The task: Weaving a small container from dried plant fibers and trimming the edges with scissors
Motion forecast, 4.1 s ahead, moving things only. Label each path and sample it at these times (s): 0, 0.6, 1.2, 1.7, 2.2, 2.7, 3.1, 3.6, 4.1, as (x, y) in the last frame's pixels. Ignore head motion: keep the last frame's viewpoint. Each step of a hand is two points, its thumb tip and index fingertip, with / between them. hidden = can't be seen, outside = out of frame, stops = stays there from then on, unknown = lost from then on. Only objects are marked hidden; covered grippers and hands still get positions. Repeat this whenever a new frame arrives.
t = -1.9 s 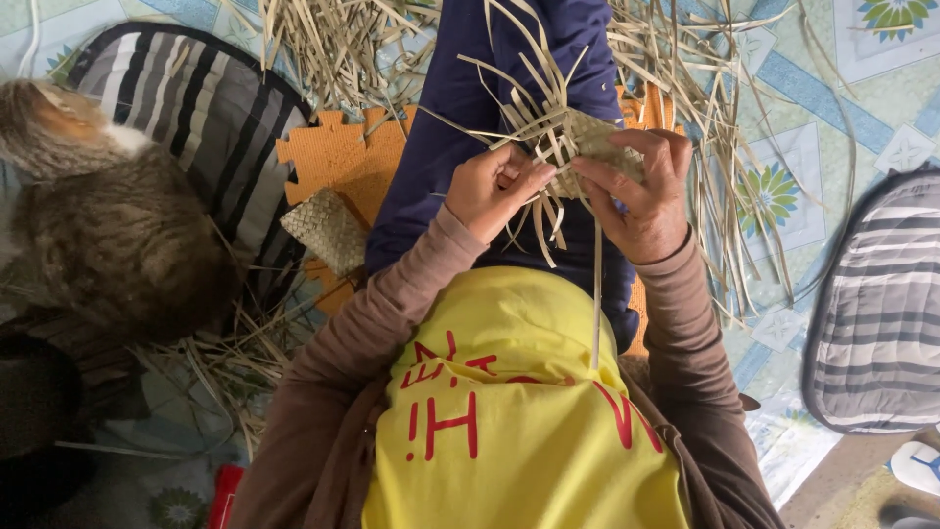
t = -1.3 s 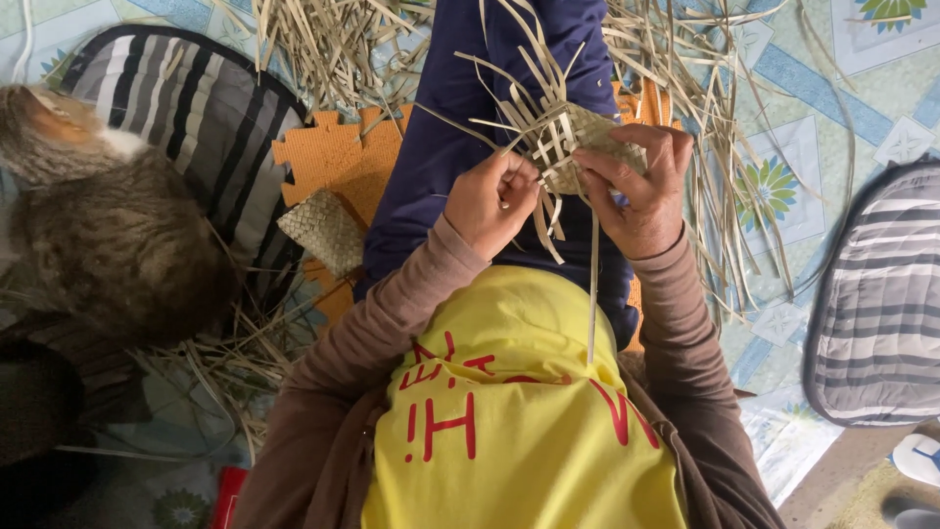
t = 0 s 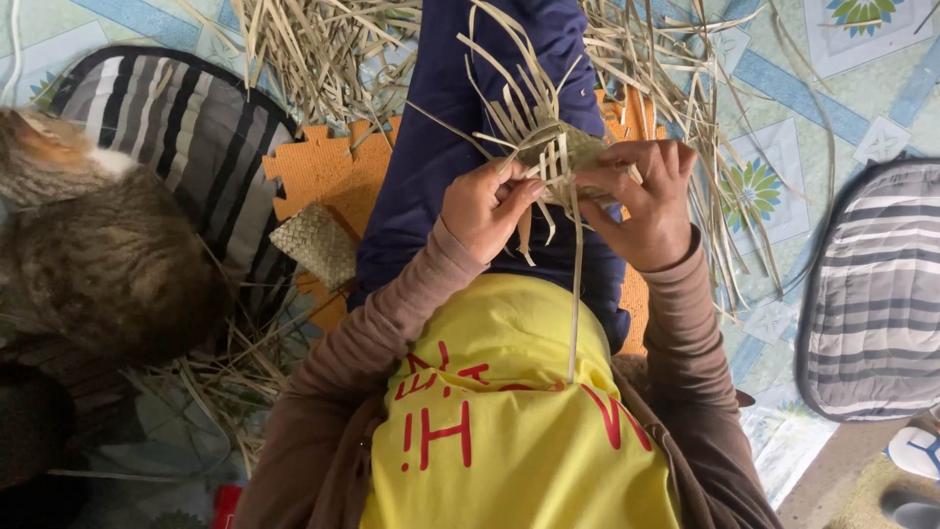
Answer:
partly woven fiber container with loose strands: (567, 159) (571, 150) (571, 147) (563, 145) (558, 148) (567, 151) (591, 156) (613, 165) (604, 160)
left hand: (541, 188)/(535, 184) (550, 177)/(547, 171) (544, 166)/(541, 178) (560, 175)/(554, 179) (559, 177)/(554, 177) (569, 180)/(566, 188) (575, 180)/(575, 188) (606, 210)/(574, 220) (603, 211)/(573, 218)
right hand: (574, 188)/(572, 172) (556, 169)/(561, 161) (559, 179)/(549, 180) (571, 143)/(556, 149) (556, 163)/(560, 156) (574, 181)/(578, 177) (587, 263)/(591, 237) (575, 264)/(578, 286) (580, 223)/(576, 243)

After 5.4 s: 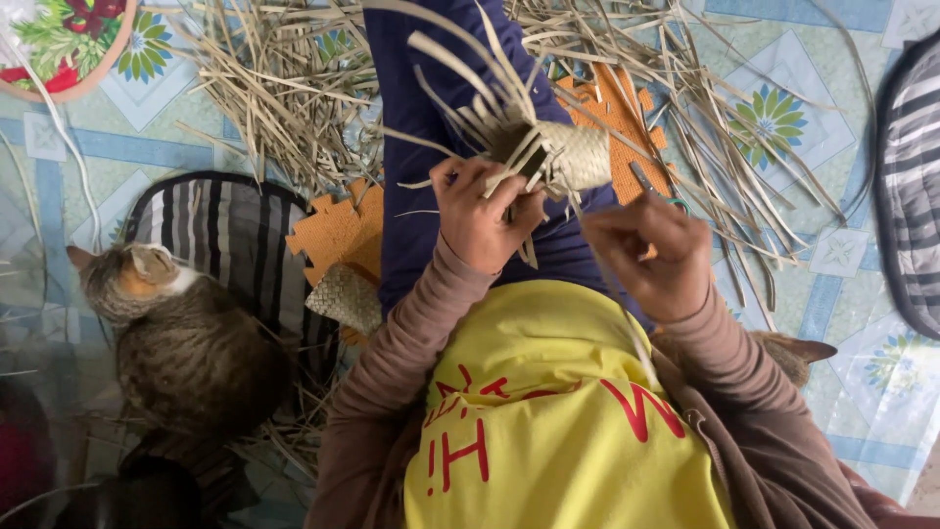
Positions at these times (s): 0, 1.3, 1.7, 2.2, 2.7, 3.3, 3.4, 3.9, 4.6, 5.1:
partly woven fiber container with loose strands: (555, 156) (537, 165) (538, 171) (538, 184) (529, 172) stops
left hand: (542, 176)/(524, 195) (520, 196)/(511, 201) (529, 203)/(524, 198) (525, 219)/(512, 232) (524, 203)/(520, 201) (516, 197)/(519, 200) (518, 198)/(519, 198) (527, 192)/(512, 217) (514, 187)/(521, 193) (519, 189)/(508, 217)
right hand: (587, 232)/(589, 222) (555, 196)/(559, 173) (558, 197)/(555, 173) (566, 193)/(560, 180) (538, 189)/(533, 184) (535, 210)/(528, 202) (528, 209)/(527, 208) (533, 181)/(510, 178) (546, 212)/(539, 209) (542, 213)/(541, 205)

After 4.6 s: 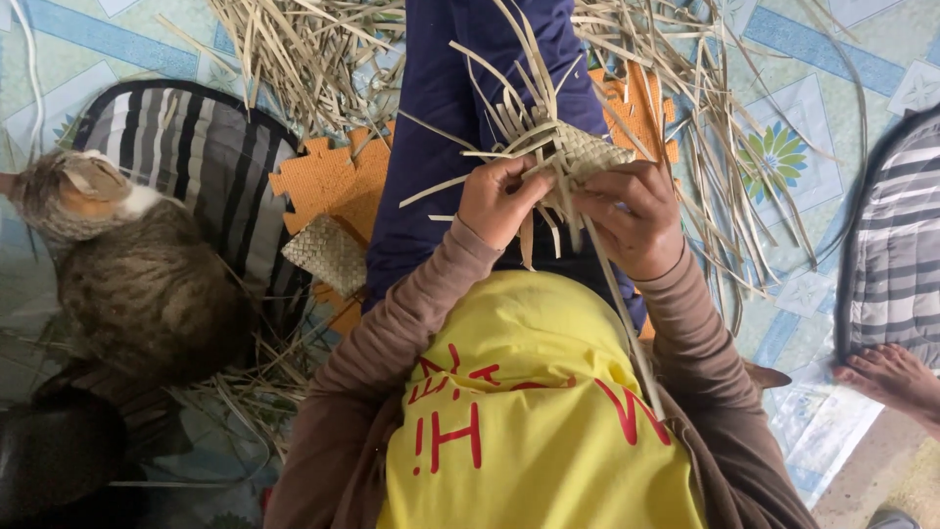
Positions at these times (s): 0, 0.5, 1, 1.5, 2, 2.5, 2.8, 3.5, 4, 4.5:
partly woven fiber container with loose strands: (573, 157) (572, 156) (562, 166) (567, 165) (576, 169) (577, 172) (571, 178) (579, 180) stops
left hand: (546, 171)/(549, 178) (557, 175)/(536, 201) (574, 193)/(551, 206) (577, 193)/(552, 205) (571, 190)/(550, 209) (580, 198)/(558, 202) (582, 207)/(570, 212) (584, 204)/(572, 212) (584, 202)/(562, 224) (584, 208)/(568, 224)
right hand: (580, 205)/(571, 200) (578, 205)/(576, 196) (571, 185)/(575, 170) (580, 186)/(577, 180) (575, 206)/(580, 217) (596, 215)/(588, 217) (603, 193)/(584, 192) (597, 195)/(595, 192) (588, 190)/(583, 183) (602, 198)/(597, 190)

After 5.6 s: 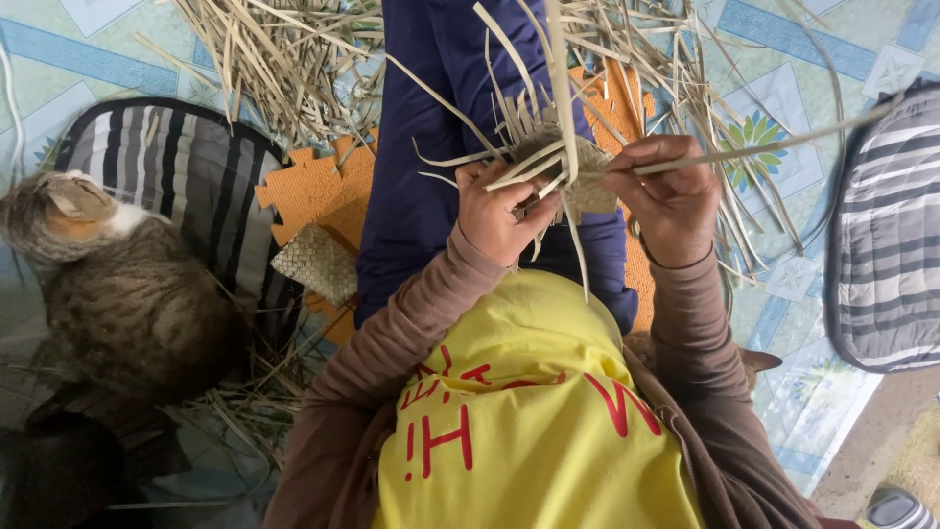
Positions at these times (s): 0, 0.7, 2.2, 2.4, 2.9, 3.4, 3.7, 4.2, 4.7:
partly woven fiber container with loose strands: (567, 170) (565, 166) (577, 163) (575, 165) (569, 170) (568, 171) (560, 171) (557, 167) (537, 171)
left hand: (568, 188)/(547, 200) (581, 192)/(556, 207) (562, 186)/(553, 207) (559, 185)/(556, 189) (555, 180)/(548, 180) (550, 177)/(552, 182) (542, 196)/(537, 206) (529, 195)/(523, 191) (533, 192)/(526, 193)
right hand: (605, 176)/(632, 149) (591, 186)/(608, 174) (566, 207)/(575, 193) (574, 202)/(570, 200) (570, 204)/(577, 209) (547, 218)/(545, 215) (550, 214)/(553, 197) (561, 202)/(548, 193) (532, 181)/(532, 174)

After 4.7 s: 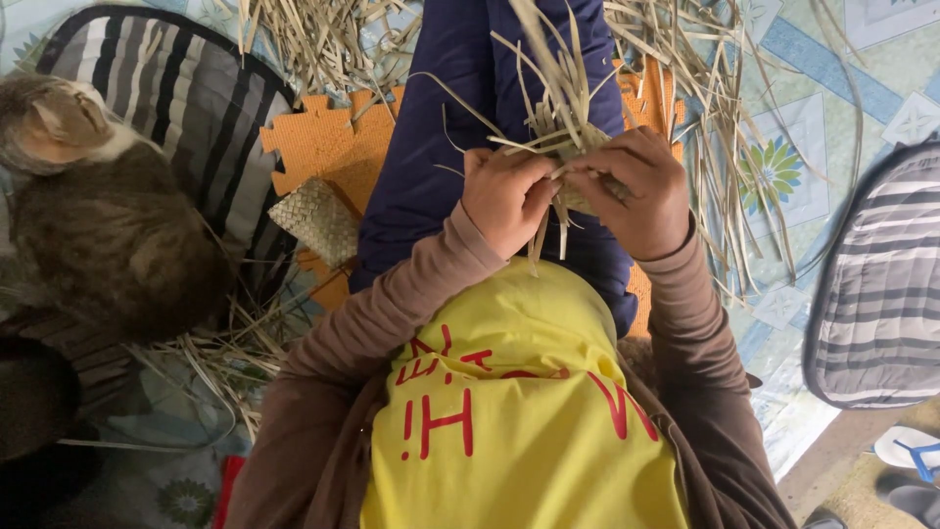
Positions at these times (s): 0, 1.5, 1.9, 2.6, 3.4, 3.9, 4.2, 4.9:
partly woven fiber container with loose strands: (576, 159) (585, 160) (587, 162) (594, 158) (587, 160) (602, 166) stops
left hand: (564, 180)/(557, 180) (567, 177)/(573, 168) (570, 178)/(571, 171) (579, 173)/(579, 170) (588, 182)/(581, 172) (584, 183)/(573, 175) (597, 185)/(587, 177) (545, 165)/(562, 176)
right hand: (570, 168)/(573, 161) (583, 164)/(595, 150) (586, 176)/(589, 169) (605, 187)/(587, 179) (591, 170)/(601, 160) (611, 204)/(589, 204) (593, 201)/(616, 174) (596, 190)/(588, 167)

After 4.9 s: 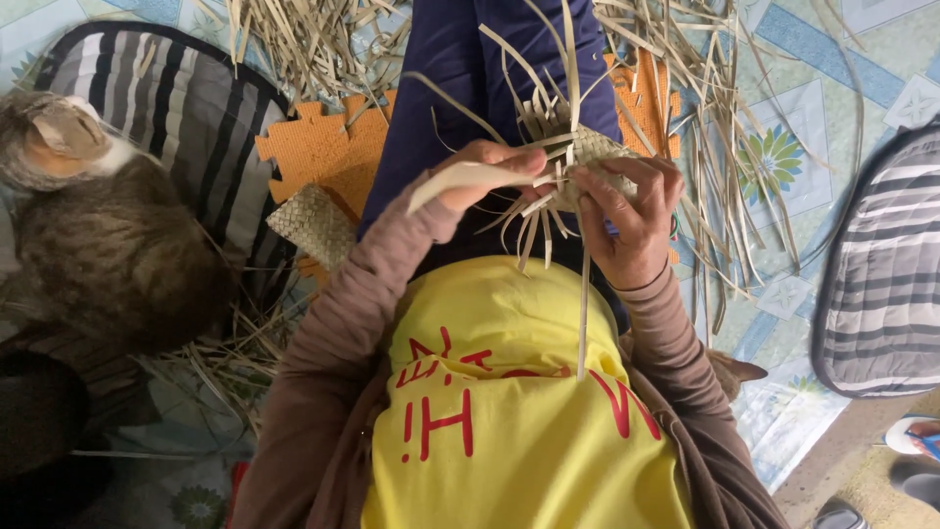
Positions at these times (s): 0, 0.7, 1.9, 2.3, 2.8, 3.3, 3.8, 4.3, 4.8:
partly woven fiber container with loose strands: (587, 166) (584, 168) (577, 161) (576, 166) (592, 163) (622, 187) (633, 181) (606, 156) (589, 169)
left hand: (533, 168)/(551, 177) (550, 184)/(543, 180) (565, 197)/(565, 197) (561, 199)/(562, 192) (567, 194)/(570, 192) (600, 245)/(608, 234) (587, 218)/(591, 217) (564, 189)/(567, 180) (570, 189)/(572, 186)
right hand: (585, 190)/(575, 168) (577, 191)/(562, 175) (567, 182)/(567, 176) (583, 175)/(586, 171) (583, 210)/(592, 192) (587, 241)/(587, 250) (610, 229)/(604, 229) (601, 195)/(591, 187) (596, 178)/(598, 174)

